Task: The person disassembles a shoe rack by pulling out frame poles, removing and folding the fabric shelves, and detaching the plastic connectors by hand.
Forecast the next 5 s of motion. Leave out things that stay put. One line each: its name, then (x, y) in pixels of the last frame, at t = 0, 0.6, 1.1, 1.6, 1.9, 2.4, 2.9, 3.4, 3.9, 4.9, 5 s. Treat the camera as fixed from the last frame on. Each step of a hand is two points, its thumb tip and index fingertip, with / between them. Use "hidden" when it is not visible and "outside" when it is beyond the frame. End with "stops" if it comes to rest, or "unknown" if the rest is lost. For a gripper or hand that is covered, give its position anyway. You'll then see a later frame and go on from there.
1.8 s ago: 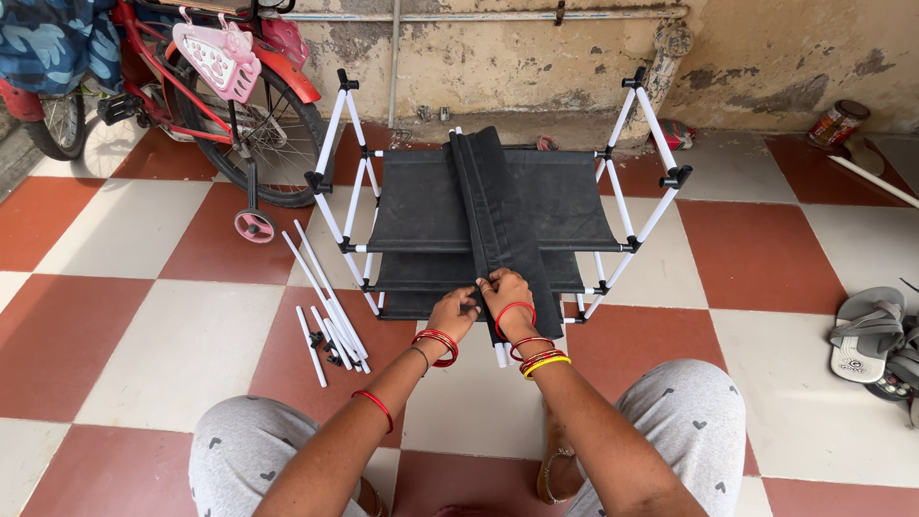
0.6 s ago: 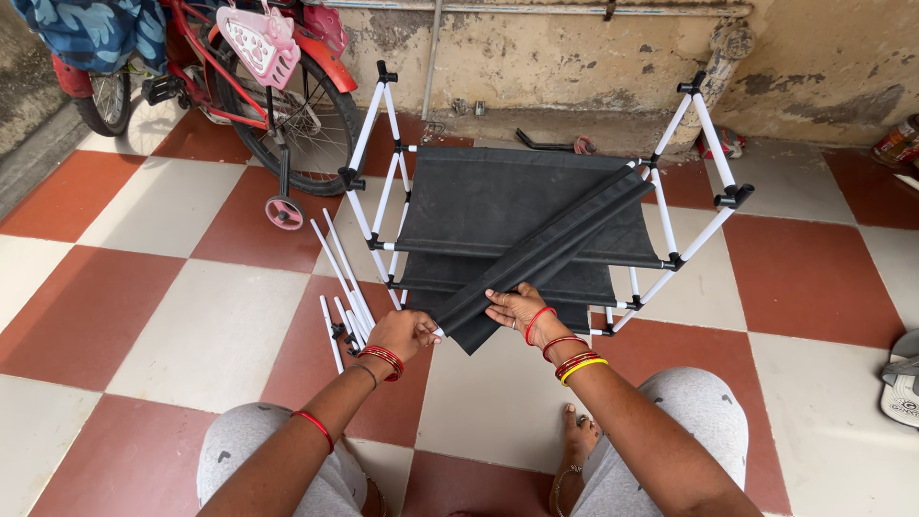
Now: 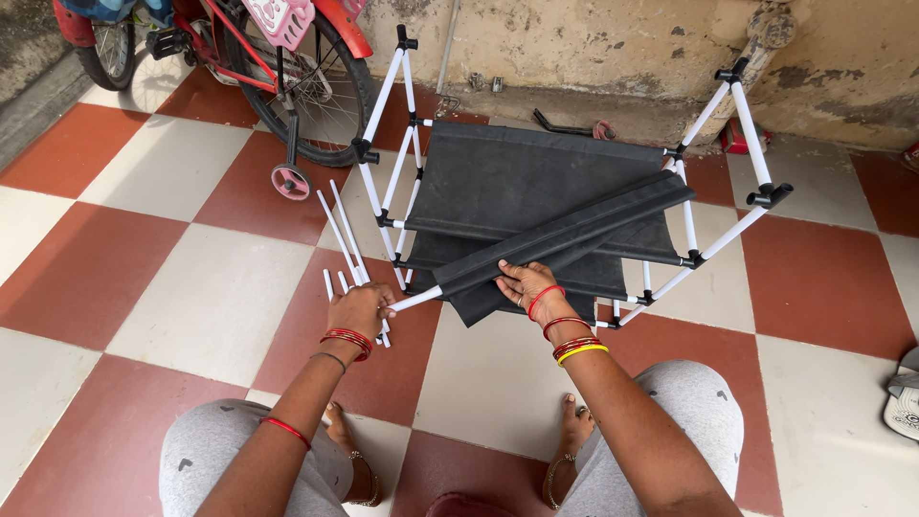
black fabric shelf: (557, 244) (569, 242) (573, 240) (572, 240) (574, 240) (574, 240) (575, 240) (574, 236) (556, 244) stops
long white pole: (414, 300) (413, 287) (405, 287) (385, 287) (356, 303) (355, 278) (331, 270) (271, 290) (241, 296) (373, 259) (368, 254)
left hand: (388, 311)/(390, 309) (414, 300)/(412, 281) (393, 290)/(400, 296) (381, 295)/(386, 275) (412, 291)/(418, 284) (338, 289)/(342, 279) (328, 271)/(333, 258) (260, 295)/(262, 289) (258, 301)/(254, 293) (396, 318)/(378, 298) (399, 313)/(387, 309)
right hand: (502, 262)/(516, 267) (507, 260)/(516, 265) (516, 253)/(522, 259) (521, 250)/(524, 256) (520, 249)/(523, 257) (535, 246)/(534, 250) (524, 251)/(528, 257) (486, 274)/(482, 282) (418, 321)/(430, 278) (416, 325)/(416, 337) (413, 324)/(409, 332)

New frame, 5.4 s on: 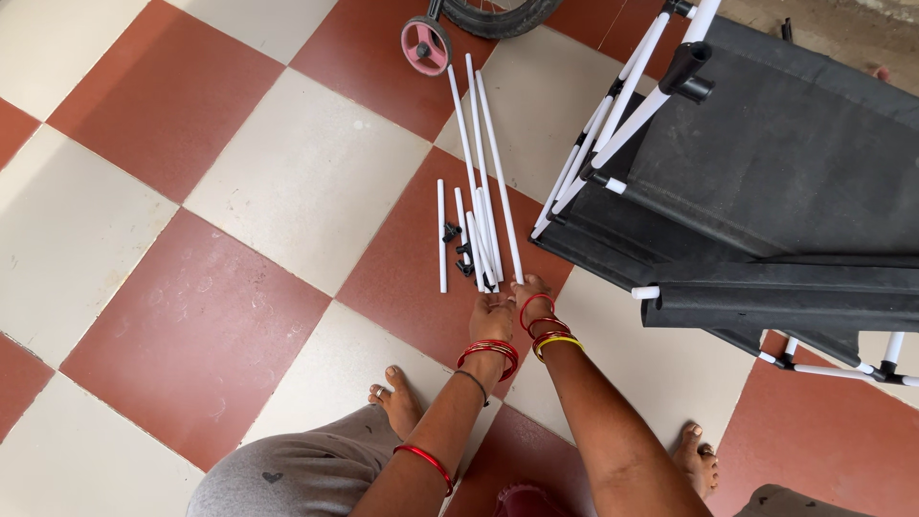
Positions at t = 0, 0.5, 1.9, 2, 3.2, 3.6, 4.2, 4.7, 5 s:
black fabric shelf: (797, 294) (797, 294) (797, 294) (797, 294) (852, 281) (840, 283) (860, 293) (826, 289) (845, 293)
long white pole: (498, 175) (479, 177) stops
long white pole: (645, 292) (645, 292) (620, 305) (622, 312) (588, 330) (601, 346) (558, 310) (491, 335) (507, 303)
left hand: (510, 298)/(505, 298) (516, 307)/(513, 303) (605, 290)/(602, 283) (606, 299)/(602, 292) (510, 312)/(531, 281) (578, 325)/(575, 322) (480, 300)/(490, 278) (564, 311)/(563, 308) (496, 288)/(503, 286)
right hand: (516, 285)/(518, 278) (508, 288)/(512, 271) (658, 345)/(648, 325) (698, 328)/(685, 318) (706, 296)/(723, 312) (694, 303)/(703, 314) (718, 295)/(725, 302) (700, 303)/(700, 306) (727, 292)/(729, 302)

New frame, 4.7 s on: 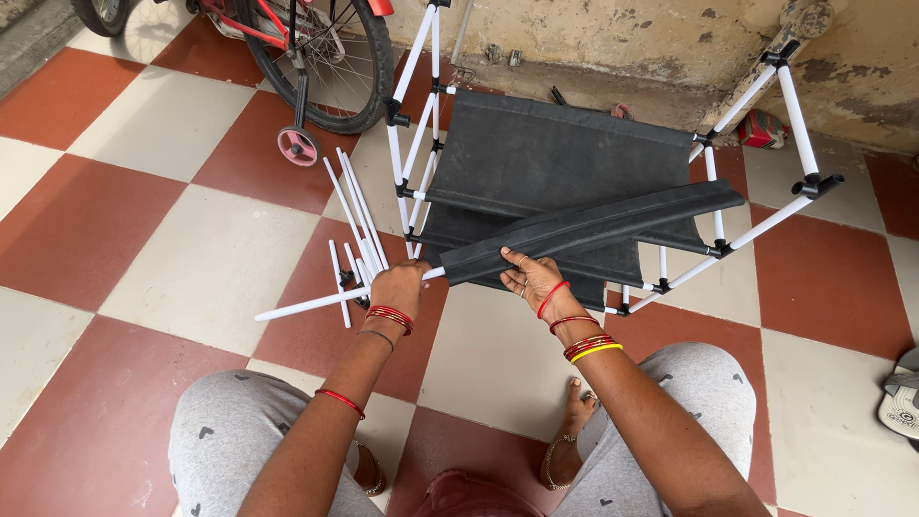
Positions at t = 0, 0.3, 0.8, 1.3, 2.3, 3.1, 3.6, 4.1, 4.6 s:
long white pole: (359, 293) (370, 274) (360, 287) (328, 275) (337, 218) (369, 208) (373, 209) (373, 222) (373, 222)
left hand: (423, 281)/(424, 280) (373, 277)/(379, 276) (431, 283)/(434, 259) (384, 271)/(392, 270) (376, 272)/(387, 257) (409, 284)/(403, 262) (408, 293)/(405, 278) (413, 300)/(410, 289) (416, 298)/(415, 288)
right hand: (505, 251)/(511, 255) (520, 240)/(526, 247) (513, 245)/(520, 252) (523, 239)/(541, 245) (440, 339)/(435, 336) (425, 291)/(415, 302) (424, 296)/(421, 309) (418, 306)/(420, 318) (412, 287)/(405, 297)

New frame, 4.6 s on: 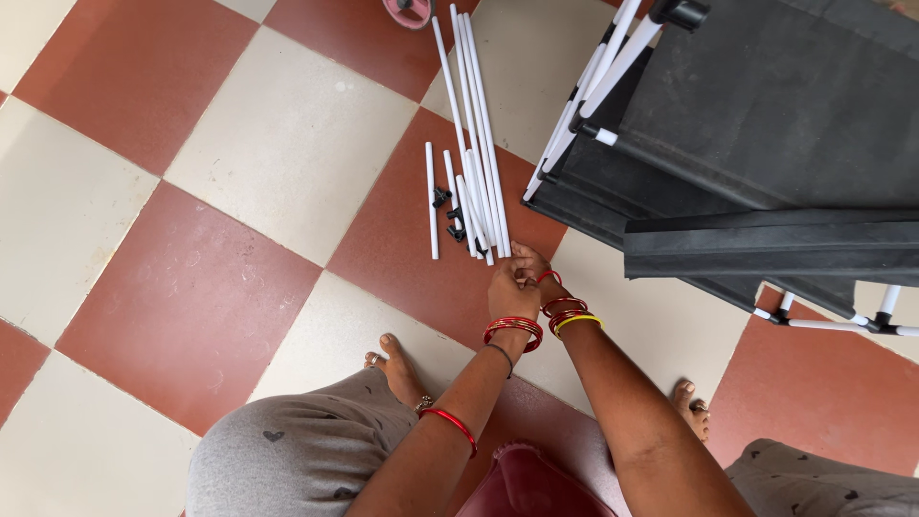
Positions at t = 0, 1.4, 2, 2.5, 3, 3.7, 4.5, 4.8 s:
black fabric shelf: (787, 246) (787, 246) (703, 235) (613, 246) (610, 252) (613, 240) (588, 240) (568, 250)
left hand: (531, 280)/(530, 264) (649, 315)/(672, 282) (594, 336)/(586, 331) (600, 290)/(565, 249) (624, 310)/(590, 247) (583, 281)/(597, 262) (501, 261)/(472, 243) (476, 292)/(479, 269)
right hand: (512, 241)/(499, 248) (693, 304)/(699, 287) (728, 275)/(742, 265) (652, 297)/(647, 285) (643, 303)/(630, 289) (632, 291)/(673, 271) (709, 269)/(731, 263) (673, 288)/(663, 278)

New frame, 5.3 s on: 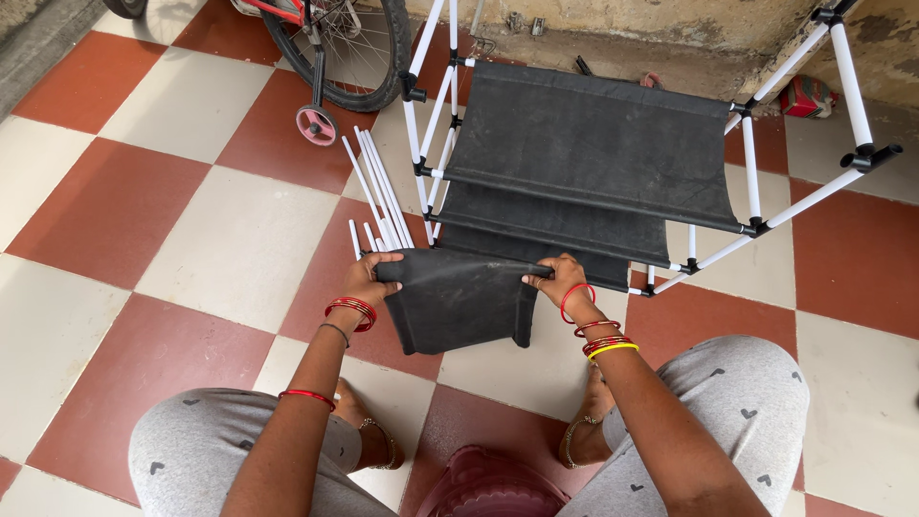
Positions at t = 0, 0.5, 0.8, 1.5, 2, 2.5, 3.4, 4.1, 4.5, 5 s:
black fabric shelf: (462, 294) (472, 276) (464, 282) (500, 295) (476, 291) (476, 282) (464, 258) (436, 278) (421, 289) (379, 246)
left hand: (399, 286)/(401, 261) (401, 275)/(392, 259) (403, 243)/(404, 237) (445, 307)/(429, 272) (416, 267)/(393, 249) (429, 301)/(424, 252) (396, 275)/(397, 260) (381, 280)/(367, 274) (358, 279)/(350, 269) (303, 225)/(274, 222)
right hand: (522, 283)/(534, 269) (532, 264)/(539, 260) (529, 286)/(538, 259) (558, 250)/(556, 240) (542, 284)/(569, 232) (546, 289)/(535, 257) (532, 272)/(530, 263) (499, 301)/(521, 264) (475, 302)/(484, 295) (428, 282)/(432, 277)

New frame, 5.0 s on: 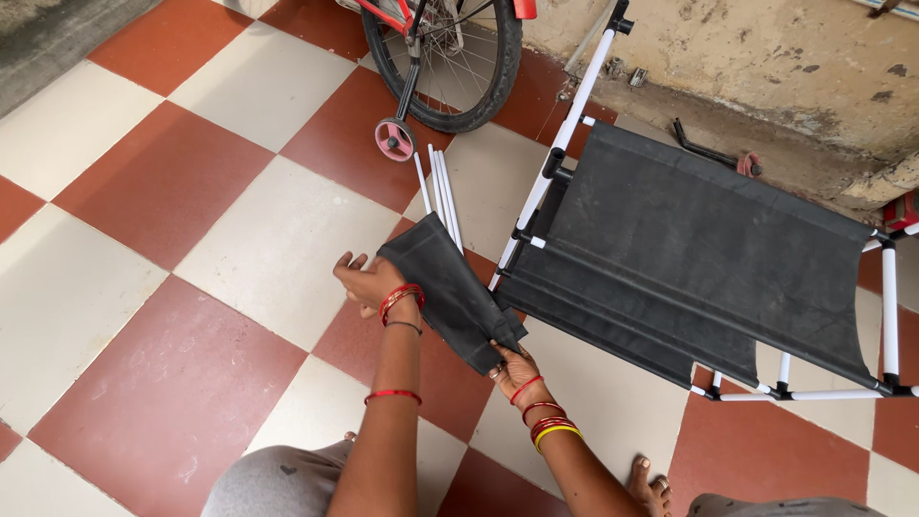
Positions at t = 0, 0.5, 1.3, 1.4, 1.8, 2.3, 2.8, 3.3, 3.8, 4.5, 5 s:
black fabric shelf: (448, 290) (433, 224) (440, 224) (438, 233) stops
left hand: (385, 262)/(356, 252) (404, 283)/(385, 277) (433, 299)/(397, 285) (439, 296)/(416, 276) (454, 291)/(440, 272) (475, 276)/(468, 253) (499, 277)/(482, 237) (513, 280)/(502, 240) (525, 283)/(526, 246) (526, 214)/(535, 205) (569, 158)/(572, 190)
right hand: (493, 341)/(497, 335) (463, 276)/(462, 277) (453, 280)/(452, 281) (454, 286)/(453, 287) (458, 282)/(457, 273) (478, 269)/(470, 255) (504, 217)/(530, 204) (523, 236)/(524, 229) (549, 271)/(551, 262) (576, 212)/(592, 215) (573, 221)/(588, 222)

